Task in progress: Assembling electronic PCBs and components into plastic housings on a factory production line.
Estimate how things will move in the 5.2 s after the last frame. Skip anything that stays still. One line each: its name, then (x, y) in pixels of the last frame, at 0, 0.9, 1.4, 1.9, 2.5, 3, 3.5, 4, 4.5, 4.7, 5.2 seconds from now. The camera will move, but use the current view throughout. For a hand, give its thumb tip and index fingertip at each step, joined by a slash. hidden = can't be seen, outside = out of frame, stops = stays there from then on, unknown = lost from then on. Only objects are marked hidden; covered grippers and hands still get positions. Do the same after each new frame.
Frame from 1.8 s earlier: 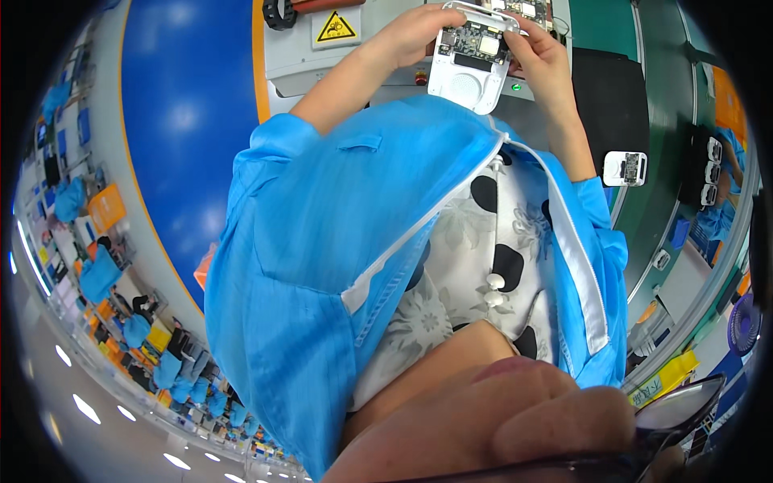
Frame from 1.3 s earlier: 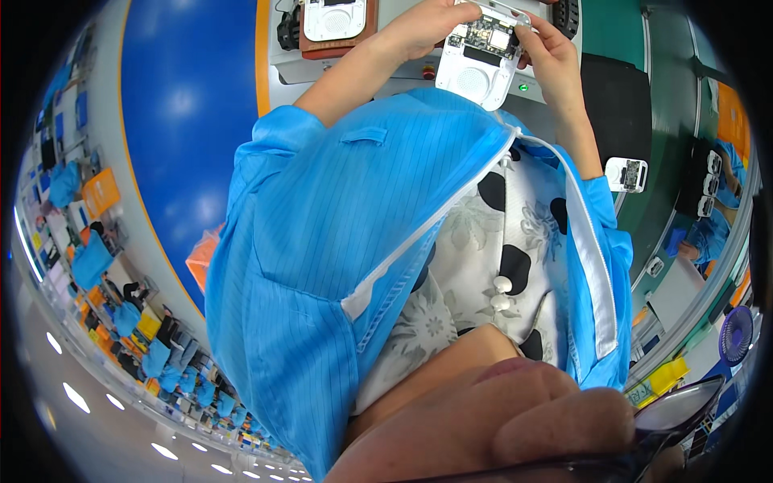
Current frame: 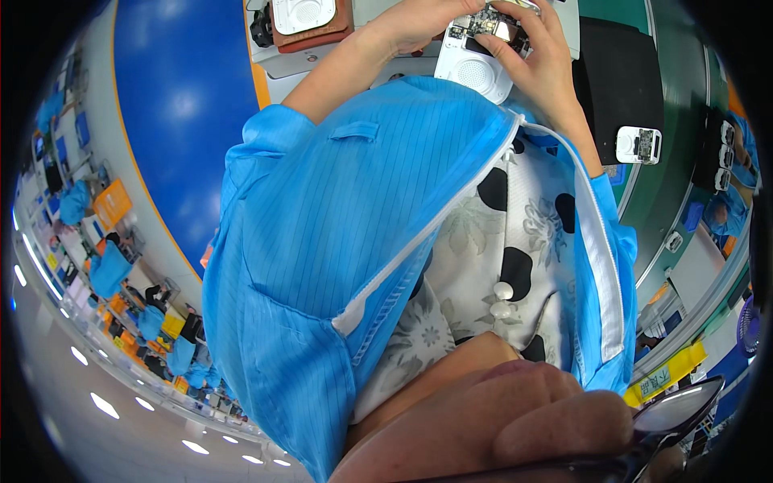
white housing with circuit board: (481, 51) (478, 49) (477, 44) (469, 41) (475, 43) (480, 48) (479, 47) (447, 35) outside outside outside
white housing with circuit board: (303, 7) (303, 7) (303, 7) (303, 7) (303, 7) (303, 7) (303, 7) (303, 7) (303, 7) outside (318, 39)
left hand: outside/(494, 8) (479, 15)/(494, 11) (473, 20)/(486, 17) (459, 16)/(468, 16) (464, 19)/(475, 15) (467, 23)/(481, 17) (465, 21)/(478, 16) (453, 14)/(461, 9) outside outside outside
right hand: (488, 43)/(501, 7) (510, 29)/(508, 16) (510, 32)/(495, 25) (499, 35)/(485, 27) (508, 24)/(516, 31) (514, 28)/(511, 37) (519, 24)/(522, 38) (478, 2)/outside outside outside outside

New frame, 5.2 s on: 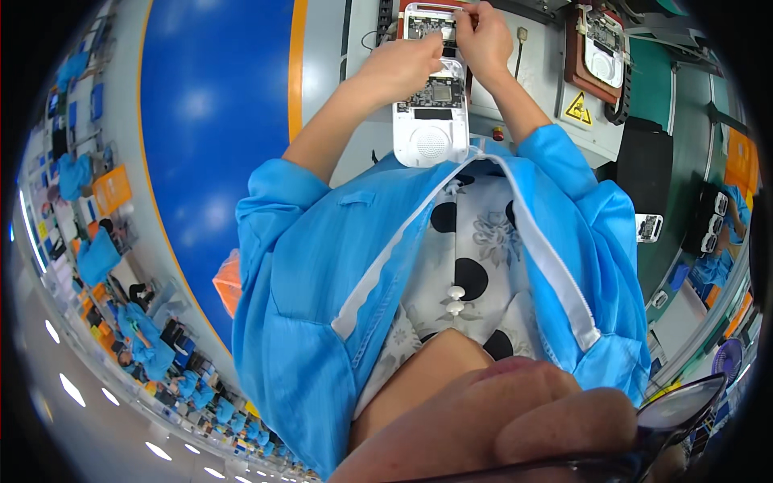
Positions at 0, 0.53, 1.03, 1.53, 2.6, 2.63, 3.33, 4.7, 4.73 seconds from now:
white housing with circuit board: (432, 36) (422, 0) stops
white housing with circuit board: (430, 114) (442, 100) (650, 214) (644, 225) (664, 293) stops
white housing with circuit board: (649, 227) (649, 227) (649, 227) (629, 243) (648, 306) stops
white housing with circuit board: (659, 298) (659, 298) (659, 298) (659, 298) (659, 298) (659, 298) (670, 327) (680, 275) (679, 277)
black foam tray: (645, 175) (645, 175) (645, 175) (631, 204) (661, 286) stops
left hand: (440, 62)/(440, 51) (471, 51)/(465, 43) (650, 199)/(666, 177) (638, 177)/(645, 151) (691, 227)/(691, 220) (691, 226)/(691, 220) (687, 226)/(685, 219) (643, 231)/(643, 230) (641, 232)/(642, 231)
right hand: (460, 12)/(469, 15) (498, 58)/(510, 46) (647, 220)/(646, 222) (631, 266)/(623, 271) (642, 322)/(638, 328) (640, 319)/(635, 325) (648, 322)/(646, 326) (662, 262)/(662, 262) (663, 264)/(662, 264)

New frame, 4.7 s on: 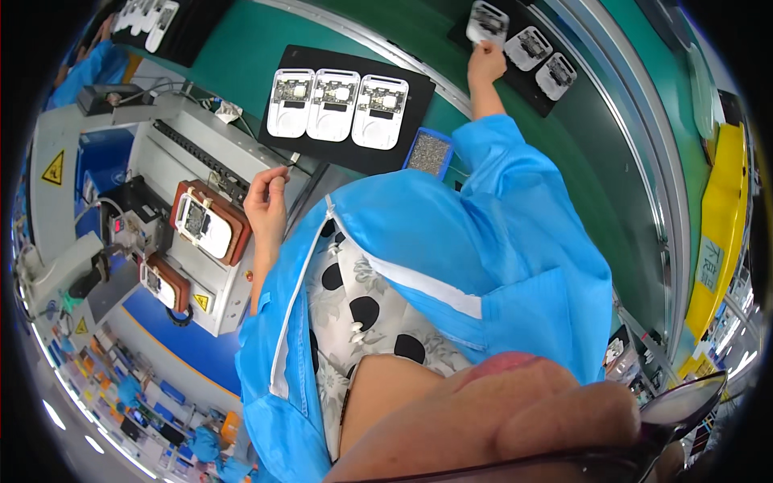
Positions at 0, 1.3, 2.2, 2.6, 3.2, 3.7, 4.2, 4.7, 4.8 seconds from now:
white housing with circuit board: (204, 225) (204, 225) (204, 225) (204, 225) (217, 209) (227, 242) (243, 232) (318, 134) (392, 106)
white housing with circuit board: (379, 112) (313, 161) (271, 215) (261, 211) (270, 165) (210, 195) (192, 205) (190, 227) (190, 227)
white housing with circuit board: (487, 25) (416, 102) stops
left hand: (280, 174)/(285, 168) (296, 144)/(301, 134) (249, 205)/(255, 194) (243, 199)/(248, 188) (189, 194)/(184, 196) (193, 225)/(193, 224) (210, 215)/(204, 213) (285, 177)/(278, 153) (317, 180)/(315, 154)
right hand: (477, 44)/(481, 43) (324, 147)/(319, 120) (280, 195)/(275, 169) (262, 195)/(257, 177) (259, 127)/(266, 121) (193, 173)/(198, 163) (184, 187)/(185, 179) (355, 95)/(353, 86) (418, 81)/(422, 73)

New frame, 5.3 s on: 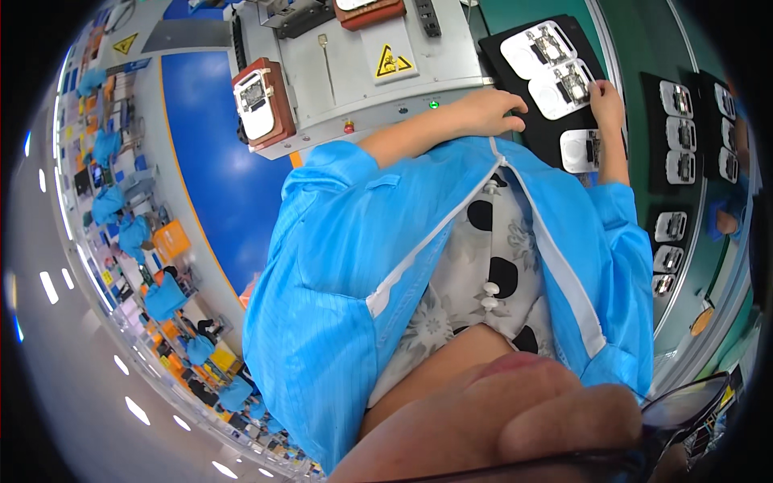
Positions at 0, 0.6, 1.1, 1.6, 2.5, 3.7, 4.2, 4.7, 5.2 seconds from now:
white housing with circuit board: (563, 88) (465, 96) (360, 102) (335, 109) (335, 113) (333, 101) (341, 89) (347, 71) (341, 84)
left hand: (521, 129)/(522, 110) (479, 72)/(482, 70) (381, 71)/(393, 69) (357, 80)/(370, 78) (359, 88)/(371, 83) (339, 88)/(344, 83) (360, 81)/(367, 77) (368, 69)/(375, 67) (359, 77)/(365, 74)
right hand: (591, 82)/(598, 82) (506, 77)/(510, 54) (413, 77)/(418, 55) (386, 79)/(391, 65) (387, 80)/(390, 71) (392, 84)/(401, 85) outside outside outside

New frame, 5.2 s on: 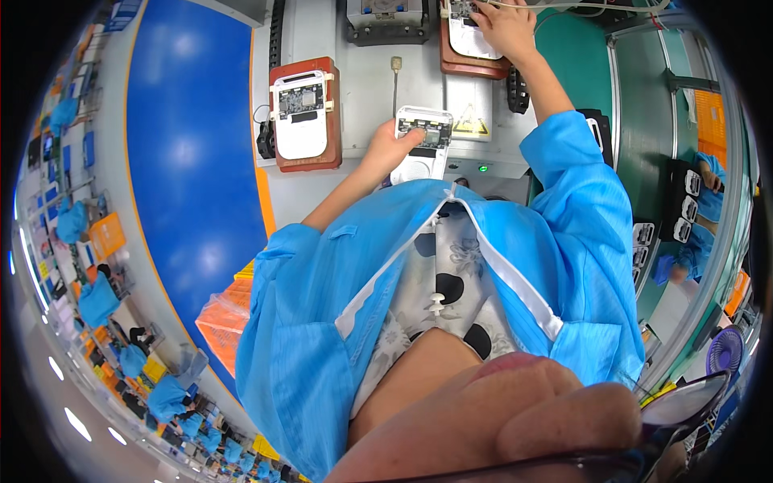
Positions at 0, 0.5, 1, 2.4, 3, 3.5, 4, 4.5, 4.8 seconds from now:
white housing with circuit board: (420, 145) (391, 154) (405, 157) (439, 145) (420, 148) (384, 130) (401, 108) (389, 117) (390, 118)
left hand: (422, 133)/(424, 128) (390, 141)/(395, 136) (407, 142)/(413, 137) (439, 133)/(443, 126) (420, 137)/(425, 130) (379, 112)/(385, 99) (404, 90)/(410, 84) outside outside
right hand: (475, 16)/(478, 5) (486, 118)/(487, 115) (456, 165)/(457, 171) (466, 131)/(467, 130) (445, 128)/(446, 128) (414, 78)/(406, 85) (425, 75)/(418, 78) (401, 85)/(410, 80) (434, 156)/(437, 154)

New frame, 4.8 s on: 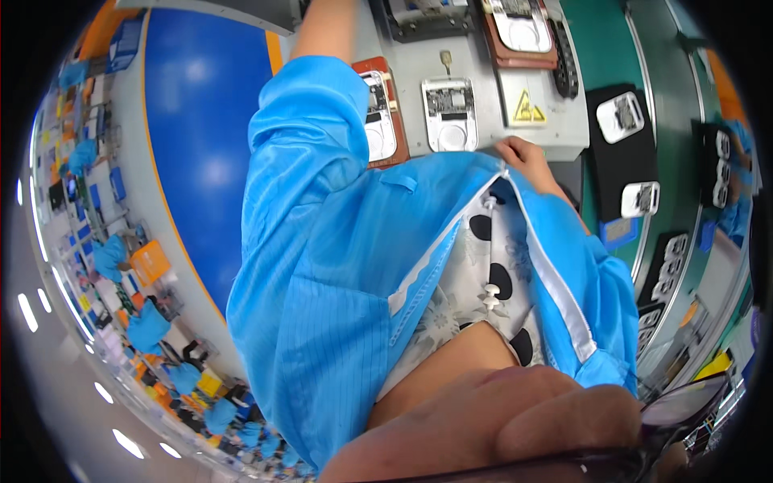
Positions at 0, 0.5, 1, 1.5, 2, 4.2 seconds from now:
left hand: outside outside outside outside outside (490, 114)/(486, 98)
right hand: (495, 147)/(497, 145) (506, 156)/(502, 161) (511, 159)/(504, 167) (504, 164)/(503, 168) (507, 169)/(507, 170) (533, 23)/(530, 4)

